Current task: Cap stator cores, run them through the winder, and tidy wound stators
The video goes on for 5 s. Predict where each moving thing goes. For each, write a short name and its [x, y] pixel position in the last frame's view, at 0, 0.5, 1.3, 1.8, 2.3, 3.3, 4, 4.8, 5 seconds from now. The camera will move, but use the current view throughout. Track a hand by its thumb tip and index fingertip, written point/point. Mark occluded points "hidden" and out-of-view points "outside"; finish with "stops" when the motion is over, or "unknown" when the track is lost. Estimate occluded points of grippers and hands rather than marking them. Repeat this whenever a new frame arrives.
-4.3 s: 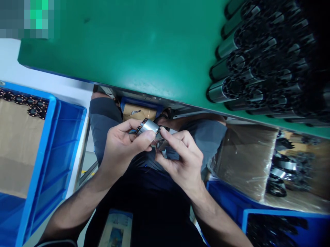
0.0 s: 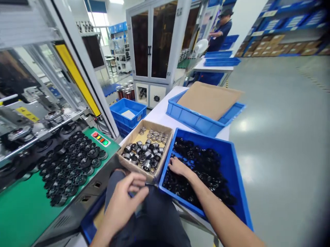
silver stator core: hidden hidden [154, 134] [159, 151] [160, 151] [156, 151] [161, 151] hidden hidden
handful of black plastic end caps: hidden [172, 165] [187, 147] [170, 150] [172, 152] [175, 150] [172, 153] [174, 153] [172, 153]
left hand: [146, 185]/[146, 180] [149, 132]/[146, 128] [156, 133]/[156, 133] [158, 144]/[162, 152] [158, 145]/[165, 148] [157, 141]/[157, 148] [159, 144]/[164, 149] [150, 149]/[143, 137] [157, 144]/[155, 144]
right hand: [164, 165]/[166, 161] [166, 167]/[167, 164] [178, 143]/[177, 142] [163, 147]/[162, 148] [165, 150]/[163, 149] [168, 146]/[168, 146] [165, 150]/[163, 148] [167, 147]/[167, 142] [162, 152]/[165, 148]

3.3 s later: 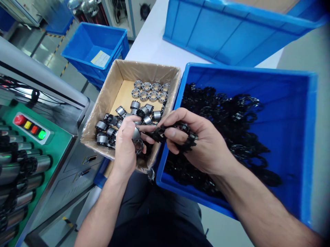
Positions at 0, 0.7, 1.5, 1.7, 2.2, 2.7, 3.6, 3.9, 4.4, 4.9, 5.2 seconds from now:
silver stator core: [137, 137] [147, 134] hidden hidden hidden hidden hidden hidden hidden hidden hidden
silver stator core: hidden hidden hidden [134, 131] [141, 133] [142, 133] hidden hidden hidden hidden hidden
silver stator core: hidden hidden hidden hidden hidden hidden [136, 136] [141, 143] [143, 133] [142, 135] [143, 137]
handful of black plastic end caps: [181, 136] [171, 137] [177, 134] [171, 138] [168, 143] [166, 143] [207, 131] [204, 143] [173, 144] [169, 149] [168, 150]
left hand: [136, 115]/[140, 126] [141, 124]/[155, 125] [127, 132]/[107, 111] [137, 122]/[136, 119] [132, 120]/[148, 127] [135, 122]/[151, 126] [149, 126]/[151, 135] [160, 138]/[156, 143] [135, 120]/[147, 125] [137, 122]/[146, 127] [139, 124]/[149, 129]
right hand: [161, 130]/[162, 125] [156, 129]/[151, 127] [160, 124]/[160, 110] [150, 139]/[156, 127] [147, 146]/[146, 126] [143, 146]/[144, 132] [191, 104]/[171, 112] [173, 126]/[162, 118] [146, 148]/[151, 127] [146, 147]/[144, 131] [146, 151]/[148, 137]

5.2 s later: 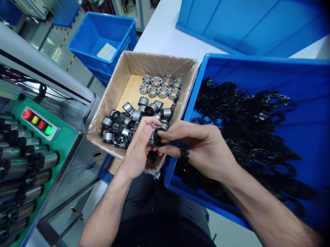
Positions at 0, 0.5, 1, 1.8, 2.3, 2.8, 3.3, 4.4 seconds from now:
silver stator core: [153, 137] [131, 121] hidden hidden hidden hidden hidden hidden
silver stator core: hidden hidden hidden [152, 98] [154, 146] [156, 141] [158, 136] hidden
silver stator core: hidden hidden hidden [154, 114] [157, 135] [161, 159] [159, 155] [152, 131]
handful of black plastic end caps: [184, 154] [202, 122] hidden hidden hidden hidden hidden hidden
handful of black plastic end caps: hidden hidden hidden [216, 113] [189, 136] [192, 137] [185, 139] [165, 126]
left hand: [150, 123]/[160, 128] [139, 119]/[136, 116] [138, 85]/[143, 77] [155, 97]/[160, 98] [178, 151]/[164, 144] [162, 138]/[162, 138] [154, 126]/[168, 119] [144, 118]/[154, 122]
right hand: [157, 153]/[160, 138] [183, 124]/[193, 125] [180, 137]/[180, 121] [192, 114]/[194, 116] [170, 165]/[180, 136] [170, 134]/[174, 138] [167, 133]/[165, 138] [164, 137]/[161, 114]

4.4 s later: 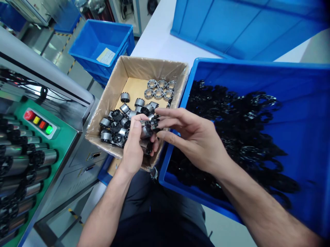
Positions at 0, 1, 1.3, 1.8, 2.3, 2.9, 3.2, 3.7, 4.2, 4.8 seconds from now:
silver stator core: [146, 129] [150, 132] [151, 135] [151, 135] [150, 136] hidden hidden hidden hidden hidden
silver stator core: hidden hidden hidden hidden hidden hidden hidden hidden [152, 131] [149, 140]
handful of black plastic end caps: [156, 123] [155, 131] [157, 133] [155, 135] [154, 137] hidden hidden hidden hidden hidden
handful of black plastic end caps: hidden hidden hidden hidden hidden hidden hidden [190, 118] [209, 122] [179, 131]
left hand: [138, 117]/[148, 121] [146, 123]/[157, 123] [148, 124]/[158, 124] [147, 124]/[160, 124] [144, 125]/[157, 124] [137, 124]/[124, 108] [136, 119]/[130, 109] [146, 119]/[144, 112] [151, 116]/[161, 127] [175, 142]/[165, 136]
right hand: [155, 133]/[153, 113] [152, 143]/[153, 125] [154, 145]/[156, 130] [151, 147]/[155, 132] [150, 149]/[156, 134] [195, 95]/[192, 85] [181, 110]/[186, 88] [187, 123]/[187, 110] [192, 125]/[200, 122] [156, 144]/[161, 131]

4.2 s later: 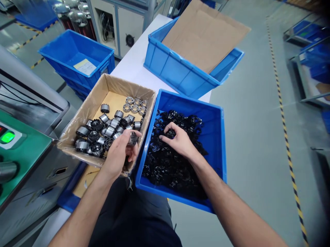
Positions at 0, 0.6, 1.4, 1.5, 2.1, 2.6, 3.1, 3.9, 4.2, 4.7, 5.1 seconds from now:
silver stator core: [132, 139] [130, 146] [132, 140] [133, 141] [135, 143] [124, 141] [132, 138] [137, 141] [128, 141] hidden hidden
handful of black plastic end caps: [170, 134] [152, 138] [154, 139] [154, 140] [155, 144] [152, 133] [149, 135] [150, 142] [157, 133] [152, 131] [155, 129]
left hand: [133, 127]/[138, 136] [150, 147]/[142, 144] [131, 132]/[138, 132] [133, 133]/[138, 132] [134, 133]/[140, 132] [132, 128]/[128, 137] [133, 128]/[136, 129] [137, 134]/[142, 134] [137, 138]/[135, 132] [125, 105]/[128, 103] [125, 104]/[126, 101]
right hand: [160, 136]/[164, 134] [137, 147]/[140, 138] [141, 136]/[139, 135] [140, 138]/[138, 138] [141, 140]/[139, 143] [143, 135]/[145, 132] [145, 133]/[141, 131] [139, 142]/[142, 135] [146, 135]/[152, 130] [149, 128]/[149, 122] [145, 142]/[147, 119]

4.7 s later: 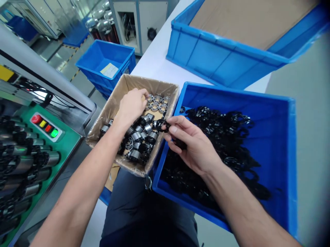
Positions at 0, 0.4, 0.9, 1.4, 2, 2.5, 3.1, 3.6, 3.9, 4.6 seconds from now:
silver stator core: hidden [146, 93] [140, 133] [143, 139] [145, 140] hidden hidden hidden hidden hidden
silver stator core: hidden hidden [141, 147] [144, 154] [145, 155] [152, 153] [144, 136] [145, 140] [147, 141] hidden
handful of black plastic end caps: [170, 132] [173, 130] [166, 142] [166, 146] [167, 146] [173, 150] [152, 137] [150, 139] [151, 141] hidden
left hand: [143, 104]/[146, 101] [143, 102]/[145, 99] [137, 118]/[145, 126] [138, 127]/[151, 135] [141, 131]/[155, 132] [169, 154]/[158, 152] [138, 127]/[148, 128] [140, 131]/[151, 134] [143, 133]/[152, 135] [148, 139]/[143, 125]
right hand: [165, 129]/[167, 122] [160, 144]/[165, 119] [146, 148]/[152, 130] [143, 150]/[145, 136] [145, 151]/[147, 139] [181, 129]/[161, 130] [151, 148]/[153, 130] [145, 151]/[150, 133] [146, 152]/[151, 137] [180, 139]/[179, 131]

